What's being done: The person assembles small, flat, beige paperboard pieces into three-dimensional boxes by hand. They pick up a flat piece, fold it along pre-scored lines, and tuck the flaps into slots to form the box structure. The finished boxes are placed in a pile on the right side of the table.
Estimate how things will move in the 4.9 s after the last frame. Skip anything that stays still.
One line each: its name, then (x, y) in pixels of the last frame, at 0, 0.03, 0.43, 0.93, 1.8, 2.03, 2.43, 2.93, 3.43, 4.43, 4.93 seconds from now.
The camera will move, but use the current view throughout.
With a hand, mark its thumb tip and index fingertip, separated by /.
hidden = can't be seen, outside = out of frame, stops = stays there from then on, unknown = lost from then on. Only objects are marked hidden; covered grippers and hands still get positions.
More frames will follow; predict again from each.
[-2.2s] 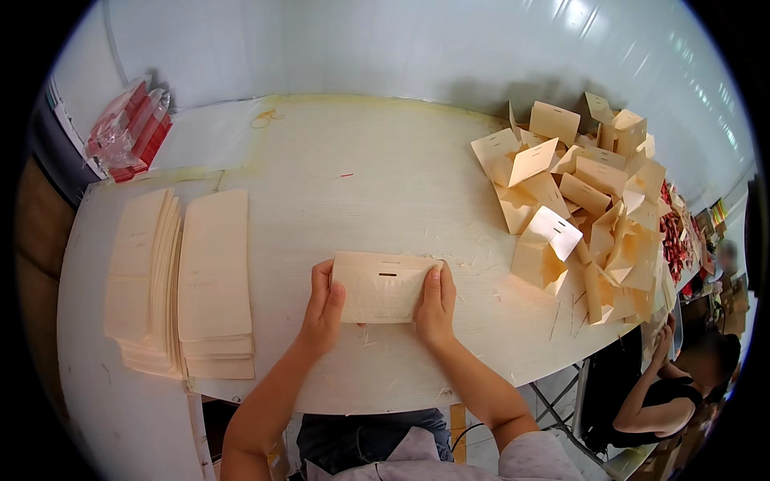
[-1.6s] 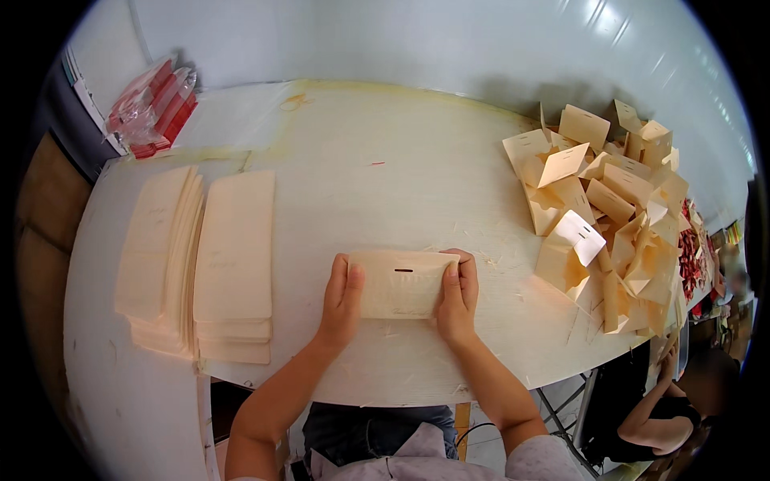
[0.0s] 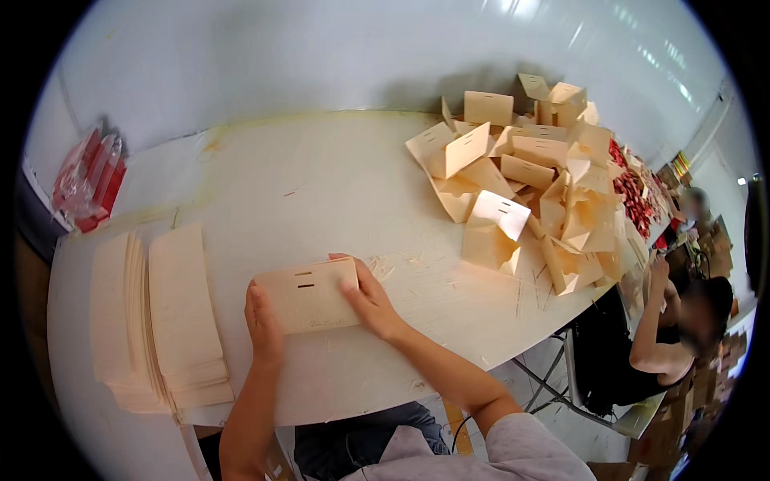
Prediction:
folded beige paperboard box: (308, 297) (309, 297) (406, 131) (390, 119) stops
beige paperboard box blank with slots: (183, 297) (183, 297) (183, 297) (183, 297) (176, 297) (183, 306) (308, 229) (335, 277) (310, 259) (318, 297) (315, 298)
left hand: (255, 288)/(275, 277) (254, 288)/(274, 274) (256, 277)/(269, 265) (282, 289)/(266, 273) (189, 312)/(182, 314) (165, 307)/(162, 308) (248, 281)/(254, 259) (335, 317)/(304, 272) (298, 301)/(252, 261) (271, 311)/(277, 272) (274, 310)/(278, 271)
right hand: (345, 277)/(337, 270) (341, 279)/(333, 267) (405, 151)/(423, 149) (345, 278)/(339, 260) (335, 286)/(331, 270) (331, 288)/(329, 271) (360, 271)/(368, 232) (354, 300)/(358, 261) (346, 300)/(364, 255) (383, 274)/(388, 231) (382, 279)/(386, 233)

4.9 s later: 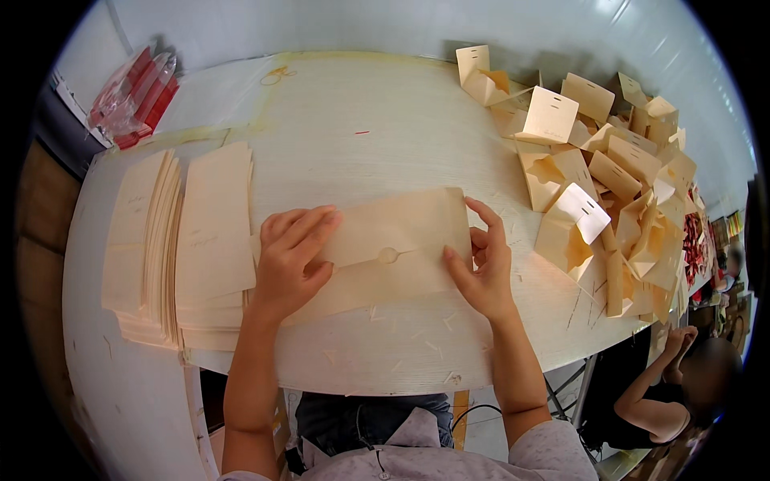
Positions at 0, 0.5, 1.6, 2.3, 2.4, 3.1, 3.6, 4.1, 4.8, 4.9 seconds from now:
beige paperboard box blank with slots: (371, 256) (372, 259) (379, 254) (385, 257) (390, 259) (379, 254) (371, 254) (375, 252) (382, 227) (374, 240)
left hand: (318, 261)/(334, 218) (321, 264)/(342, 229) (322, 262)/(343, 229) (329, 262)/(349, 230) (323, 263)/(343, 229) (315, 263)/(331, 231) (322, 263)/(341, 233) (320, 262)/(336, 231) (350, 267)/(332, 214) (355, 272)/(354, 238)
right hand: (452, 251)/(469, 201) (451, 252)/(476, 200) (496, 229)/(477, 212) (461, 253)/(460, 231) (459, 256)/(455, 232) (467, 229)/(466, 210) (463, 242)/(466, 211) (464, 242)/(471, 212) (419, 265)/(410, 254) (425, 260)/(414, 248)

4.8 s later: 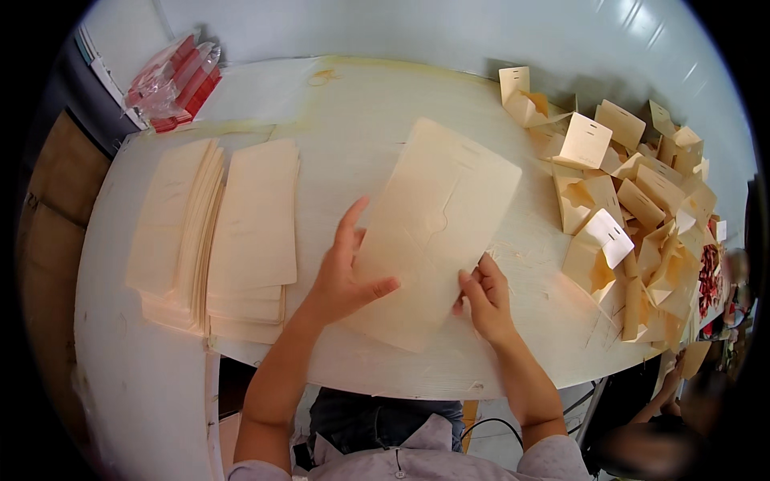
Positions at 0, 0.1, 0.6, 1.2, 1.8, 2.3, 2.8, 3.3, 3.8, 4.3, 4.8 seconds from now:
beige paperboard box blank with slots: (430, 236) (420, 247) (375, 206) (369, 206) (357, 202) (364, 209) (368, 215) (387, 230) (409, 245) (420, 261) (410, 261)
left hand: (396, 270)/(381, 219) (400, 276)/(399, 243) (386, 254)/(380, 232) (386, 256)/(385, 241) (386, 255)/(386, 252) (397, 270)/(401, 262) (395, 267)/(400, 254) (408, 283)/(415, 285) (401, 293)/(410, 278) (419, 301)/(426, 287) (417, 308)/(428, 288)
right hand: (458, 275)/(449, 263) (464, 270)/(453, 258) (445, 287)/(445, 265) (447, 279)/(484, 230) (486, 250)/(488, 230) (463, 269)/(471, 257) (474, 268)/(468, 278) (513, 260)/(498, 279) (504, 271)/(536, 209) (420, 302)/(471, 232) (431, 294)/(468, 237)

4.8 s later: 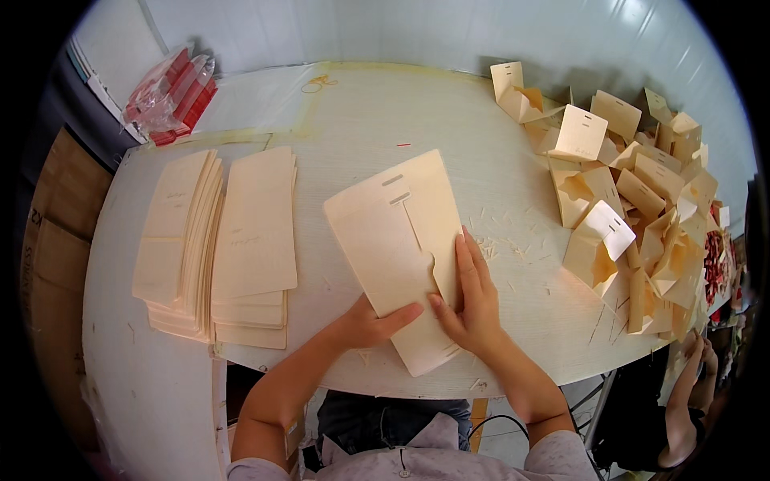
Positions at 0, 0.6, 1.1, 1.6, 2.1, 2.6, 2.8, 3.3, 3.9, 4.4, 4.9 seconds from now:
beige paperboard box blank with slots: (407, 262) (431, 273) (434, 306) (418, 270) (421, 262) (425, 269) (440, 279) (399, 244) (430, 258) (436, 266) (436, 292)
left hand: (416, 308)/(426, 289) (425, 318)/(436, 298) (402, 302)/(420, 247) (387, 286)/(393, 257) (384, 281)/(394, 267) (400, 298)/(407, 251) (403, 299)/(414, 244) (396, 280)/(399, 284) (415, 307)/(420, 290) (411, 322)/(417, 270) (413, 367)/(390, 224)
right hand: (430, 295)/(462, 236) (466, 280)/(458, 243) (461, 288)/(444, 255) (448, 285)/(469, 234) (476, 264)/(494, 231) (483, 269)/(494, 240) (480, 270)/(489, 242) (457, 285)/(467, 262) (417, 311)/(450, 255) (416, 317)/(444, 247) (402, 353)/(418, 274)

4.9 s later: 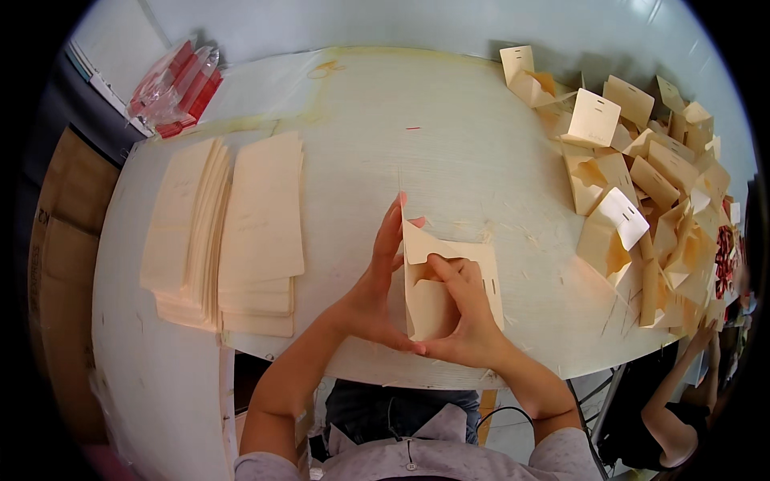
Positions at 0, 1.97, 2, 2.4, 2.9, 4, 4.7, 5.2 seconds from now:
beige paperboard box blank with slots: (446, 279) (436, 288) (437, 288) (444, 290) (420, 291) (434, 294) (426, 288) (353, 270)
left hand: (422, 356)/(399, 207) (369, 250)/(403, 223) (370, 249)/(403, 226) (382, 244)/(404, 233) (361, 234)/(405, 223) (370, 280)/(405, 253) (375, 270)/(401, 243) (296, 222)/(328, 204)
right hand: (410, 342)/(428, 260) (400, 343)/(411, 318) (400, 343)/(410, 318) (397, 342)/(402, 321) (405, 340)/(406, 325) (393, 367)/(405, 311) (397, 365)/(401, 310) (456, 339)/(503, 314)

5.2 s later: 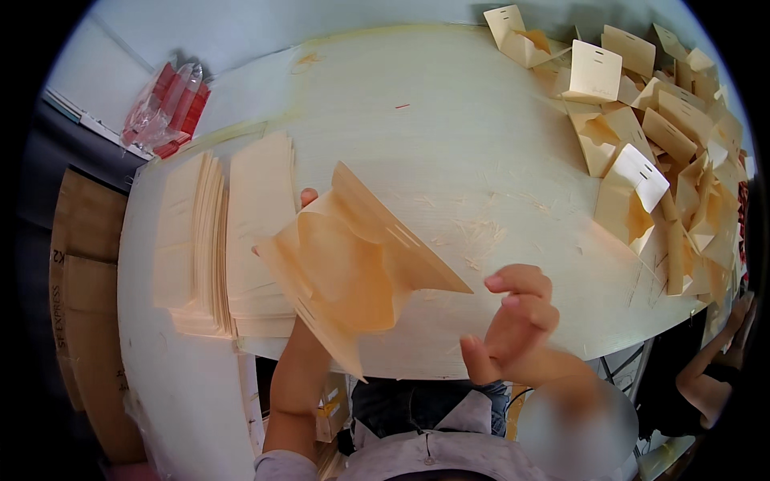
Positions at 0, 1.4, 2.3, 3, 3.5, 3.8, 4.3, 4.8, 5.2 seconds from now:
beige paperboard box blank with slots: (346, 265) (401, 257) (411, 286) (441, 255) (438, 251) (432, 257) (433, 246) (427, 255) (427, 272)
left hand: (282, 223)/(311, 200) (305, 301)/(338, 212) (372, 313)/(350, 230) (403, 252)/(403, 226) (394, 231)/(389, 229) (402, 233)/(405, 233) (406, 217)/(414, 221) (398, 218)/(410, 227) (369, 240)/(401, 235)
right hand: (460, 331)/(507, 302) (417, 309)/(440, 246) (460, 338)/(513, 254) (498, 232)/(487, 230) (492, 221)/(482, 227) (485, 221)/(476, 226) (489, 206)/(481, 232) (483, 211)/(475, 239) (486, 224)/(475, 246)

